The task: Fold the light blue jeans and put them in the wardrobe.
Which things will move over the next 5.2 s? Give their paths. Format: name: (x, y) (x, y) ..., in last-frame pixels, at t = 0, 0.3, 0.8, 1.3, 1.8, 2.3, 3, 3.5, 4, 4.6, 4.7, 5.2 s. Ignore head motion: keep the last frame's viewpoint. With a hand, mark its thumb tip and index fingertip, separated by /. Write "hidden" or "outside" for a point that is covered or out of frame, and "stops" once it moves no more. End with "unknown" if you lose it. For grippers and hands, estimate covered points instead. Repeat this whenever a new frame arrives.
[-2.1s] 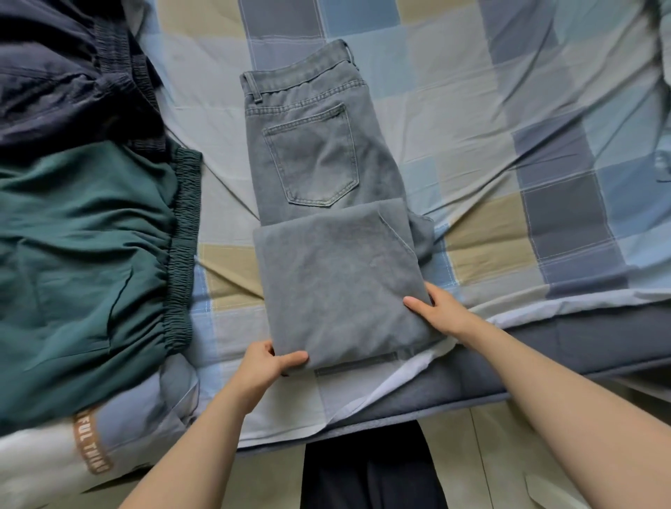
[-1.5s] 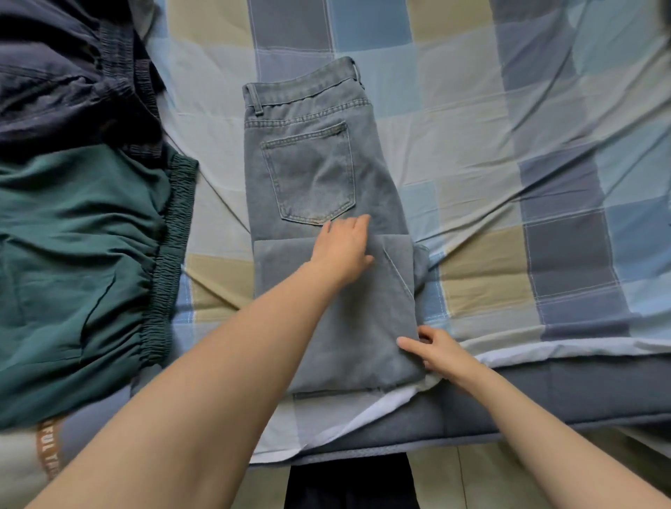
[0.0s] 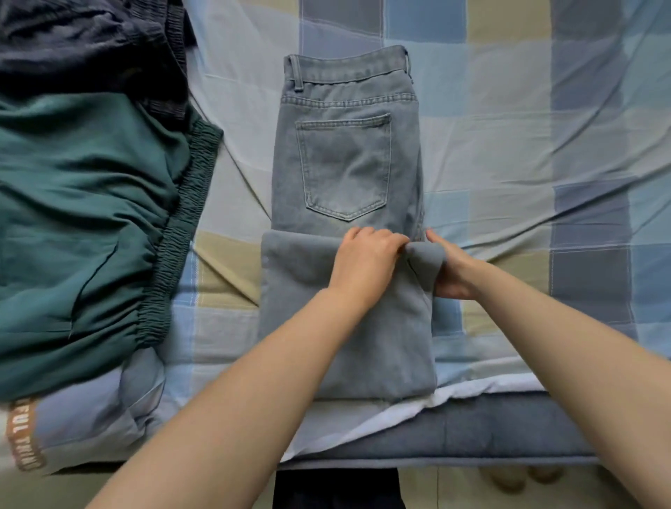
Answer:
light blue jeans: (346, 226) (359, 221) (359, 225) (367, 310) (361, 247) (355, 257) (370, 286) hidden hidden hidden hidden hidden
left hand: (396, 248)/(405, 236) (308, 262)/(334, 237) (286, 269)/(310, 257) (260, 275)/(258, 315) (274, 297)/(288, 292) (284, 244)/(271, 244) (287, 286)/(260, 257) (369, 415)/(280, 273) unknown
right hand: (423, 229)/(391, 255) (470, 255)/(440, 232) (425, 264)/(391, 261) (440, 319)/(427, 313) (438, 270)/(430, 281) (427, 208)/(424, 220) (423, 272)/(443, 232) outside unknown

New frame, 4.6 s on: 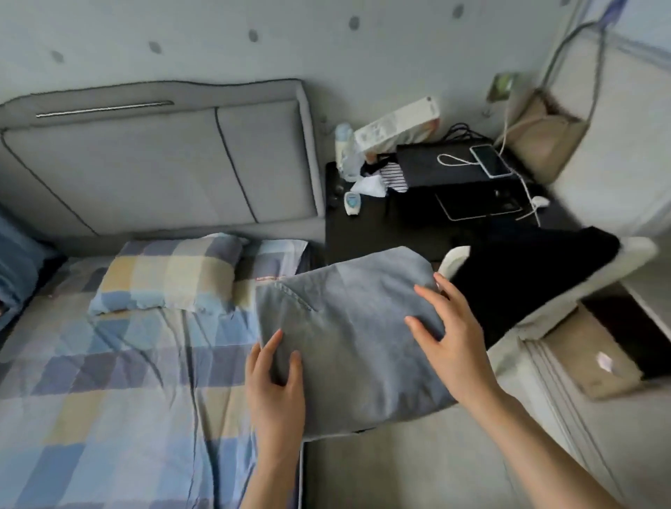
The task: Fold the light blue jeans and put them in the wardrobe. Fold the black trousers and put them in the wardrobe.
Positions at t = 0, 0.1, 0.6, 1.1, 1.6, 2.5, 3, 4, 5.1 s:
light blue jeans: (351, 341) (429, 336) outside outside outside outside outside outside hidden
left hand: (295, 353)/(284, 331) (345, 344)/(335, 321) (618, 332)/(605, 307) outside outside outside outside (667, 332)/(670, 324) (472, 340)/(472, 331)
right hand: (407, 319)/(414, 288) (463, 321)/(473, 290) outside outside outside outside outside outside (541, 279)/(546, 271)

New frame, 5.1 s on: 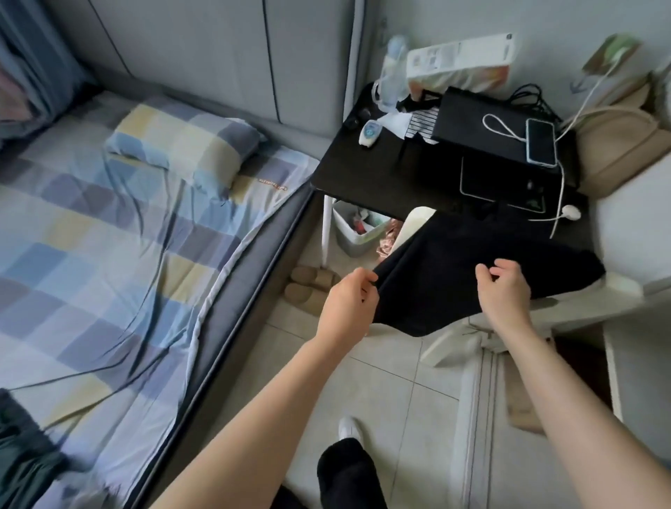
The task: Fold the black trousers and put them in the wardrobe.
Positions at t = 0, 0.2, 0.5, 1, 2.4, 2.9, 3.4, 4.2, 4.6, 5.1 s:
black trousers: (472, 268) (472, 268) (486, 264) (471, 258) (129, 320) (162, 222) (130, 188) (107, 233) (39, 219) (68, 275)
left hand: (370, 287)/(377, 280) (430, 237)/(431, 223) (465, 214)/(440, 208) (440, 218)/(440, 217) outside (59, 100)/(76, 104) outside outside outside (33, 290)/(6, 288)
right hand: (481, 263)/(497, 261) (520, 247)/(521, 242) (563, 240)/(592, 251) (537, 211)/(539, 194) (124, 220)/(98, 237) (70, 138)/(59, 124) (133, 70)/(117, 39) (95, 64)/(93, 60) outside (91, 215)/(99, 211)

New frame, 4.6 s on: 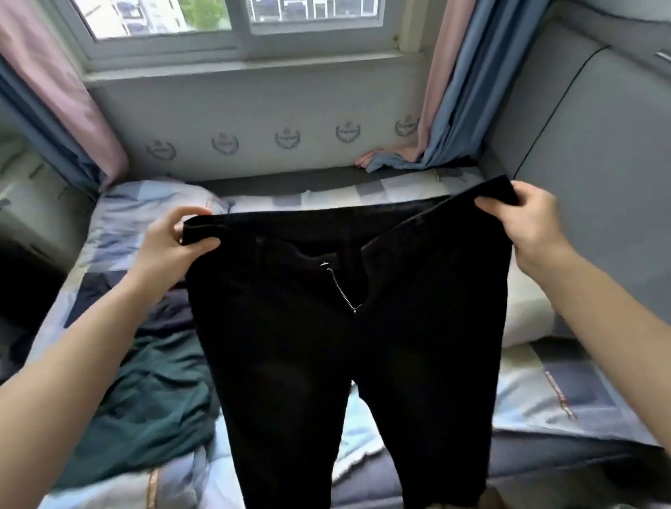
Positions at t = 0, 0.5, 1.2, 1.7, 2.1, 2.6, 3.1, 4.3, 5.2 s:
black trousers: (351, 346) (321, 285) (327, 301) (321, 300) (312, 316) (310, 316) (334, 321) (307, 331) (285, 327)
left hand: (219, 242)/(214, 213) (299, 298)/(290, 280) (300, 377)/(305, 366) (268, 418)/(256, 407) (262, 452)/(261, 454) (305, 456)/(308, 443) (364, 435)/(356, 435) (330, 380)/(330, 382) (268, 374)/(266, 372)
right hand: (471, 197)/(476, 191) (375, 278)/(382, 277) (399, 340)/(402, 345) (366, 375)/(369, 359) (298, 426)/(300, 423) (361, 409)/(358, 406) (414, 406)/(414, 410) (345, 298)/(352, 300) (269, 302)/(269, 293)

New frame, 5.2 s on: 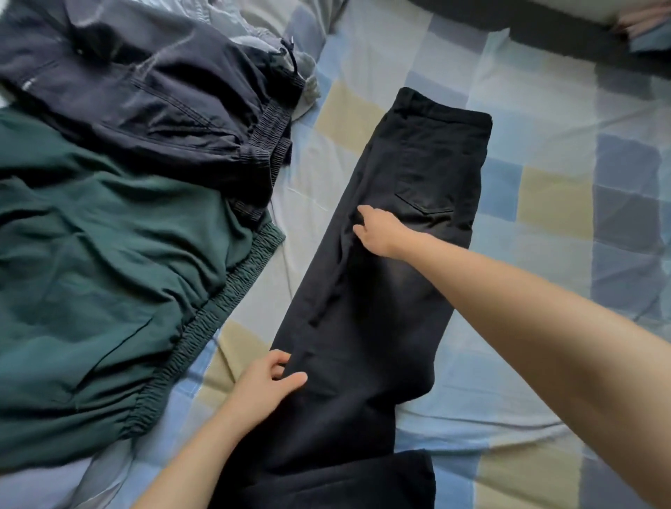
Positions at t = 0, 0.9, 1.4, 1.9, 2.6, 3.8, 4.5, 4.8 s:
black trousers: (372, 294) (357, 291) (367, 293) (371, 307) (354, 350) (323, 409) (312, 477) outside
left hand: (304, 379)/(301, 369) (275, 333)/(275, 341) (275, 333)/(275, 340) (291, 347)/(279, 353) (244, 454)/(232, 458) outside outside outside
right hand: (360, 225)/(363, 206) (475, 246)/(472, 232) (451, 259)/(451, 261) (469, 275)/(466, 284) outside outside outside outside

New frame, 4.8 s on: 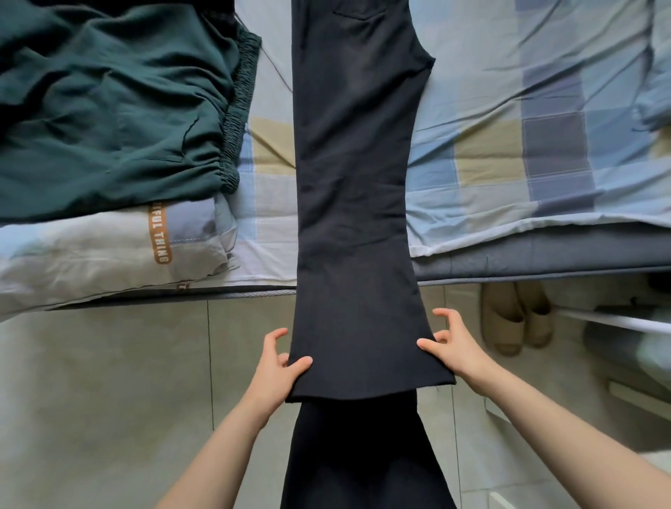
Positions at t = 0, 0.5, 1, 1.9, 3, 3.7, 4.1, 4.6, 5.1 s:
black trousers: (353, 157) (368, 76) (358, 86) (360, 116) (390, 19) (364, 57) (361, 85) (356, 134) (364, 131)
left hand: (308, 359)/(292, 335) (260, 115)/(282, 124) (314, 204)/(302, 195) (322, 261)/(305, 268) (322, 34)/(318, 42) (325, 106)/(314, 109) (324, 167)/(319, 171) (314, 201)/(301, 186) (396, 153)/(394, 143)
right hand: (419, 342)/(431, 314) (473, 117)/(456, 124) (391, 191)/(395, 197) (408, 244)/(414, 246) (476, 37)/(470, 29) (398, 113)/(399, 115) (407, 158)/(400, 166) (412, 223)/(406, 230) (443, 173)/(452, 185)

